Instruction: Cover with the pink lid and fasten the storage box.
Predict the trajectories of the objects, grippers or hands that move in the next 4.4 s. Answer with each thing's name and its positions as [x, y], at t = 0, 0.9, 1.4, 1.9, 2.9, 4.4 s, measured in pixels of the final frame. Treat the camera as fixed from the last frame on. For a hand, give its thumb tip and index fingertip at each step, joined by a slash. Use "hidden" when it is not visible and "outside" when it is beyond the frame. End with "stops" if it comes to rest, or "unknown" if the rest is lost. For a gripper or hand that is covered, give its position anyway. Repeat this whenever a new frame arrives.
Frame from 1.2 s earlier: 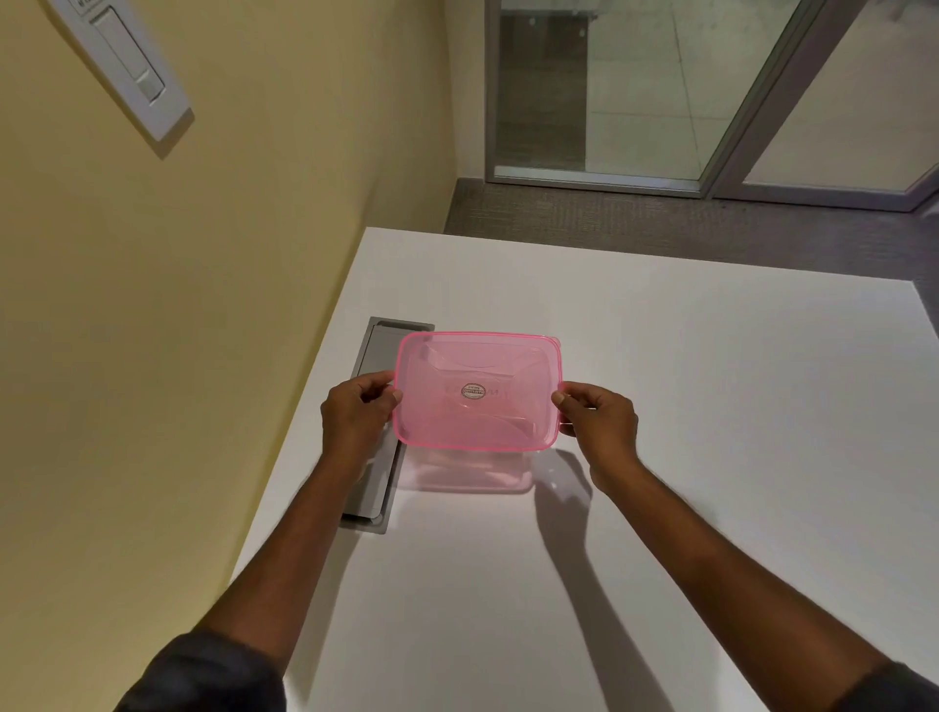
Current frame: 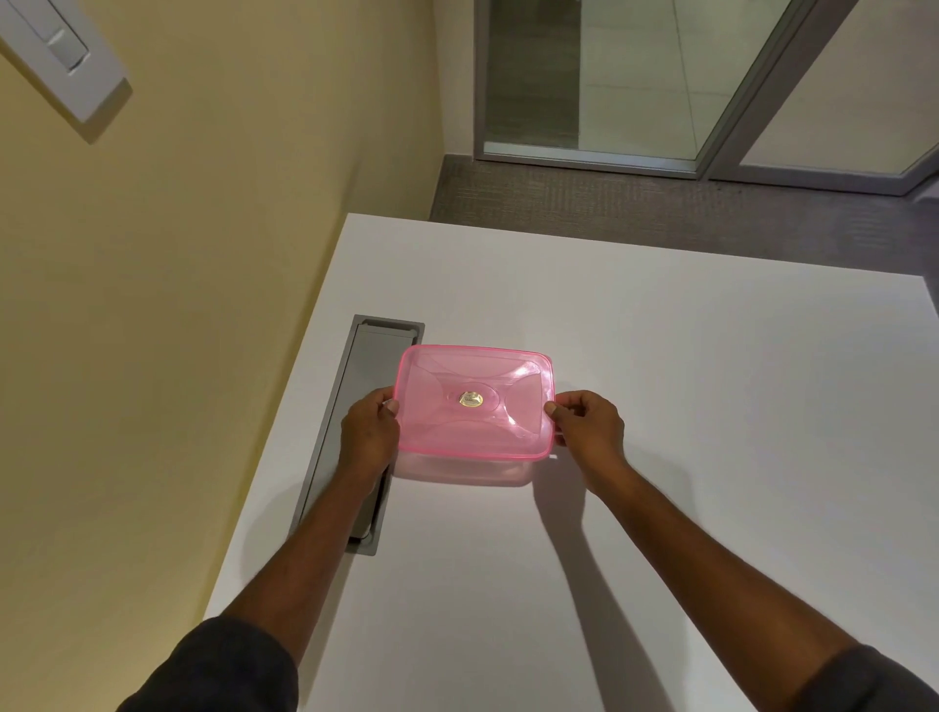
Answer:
left hand: [385, 404]/[397, 393] [412, 332]/[412, 354] [415, 332]/[412, 352] [415, 334]/[412, 353] [419, 332]/[409, 352] [419, 309]/[411, 342]
right hand: [551, 408]/[554, 410] [552, 405]/[555, 406] [538, 383]/[550, 382] [526, 361]/[540, 363] [527, 363]/[542, 367] [516, 322]/[538, 361]

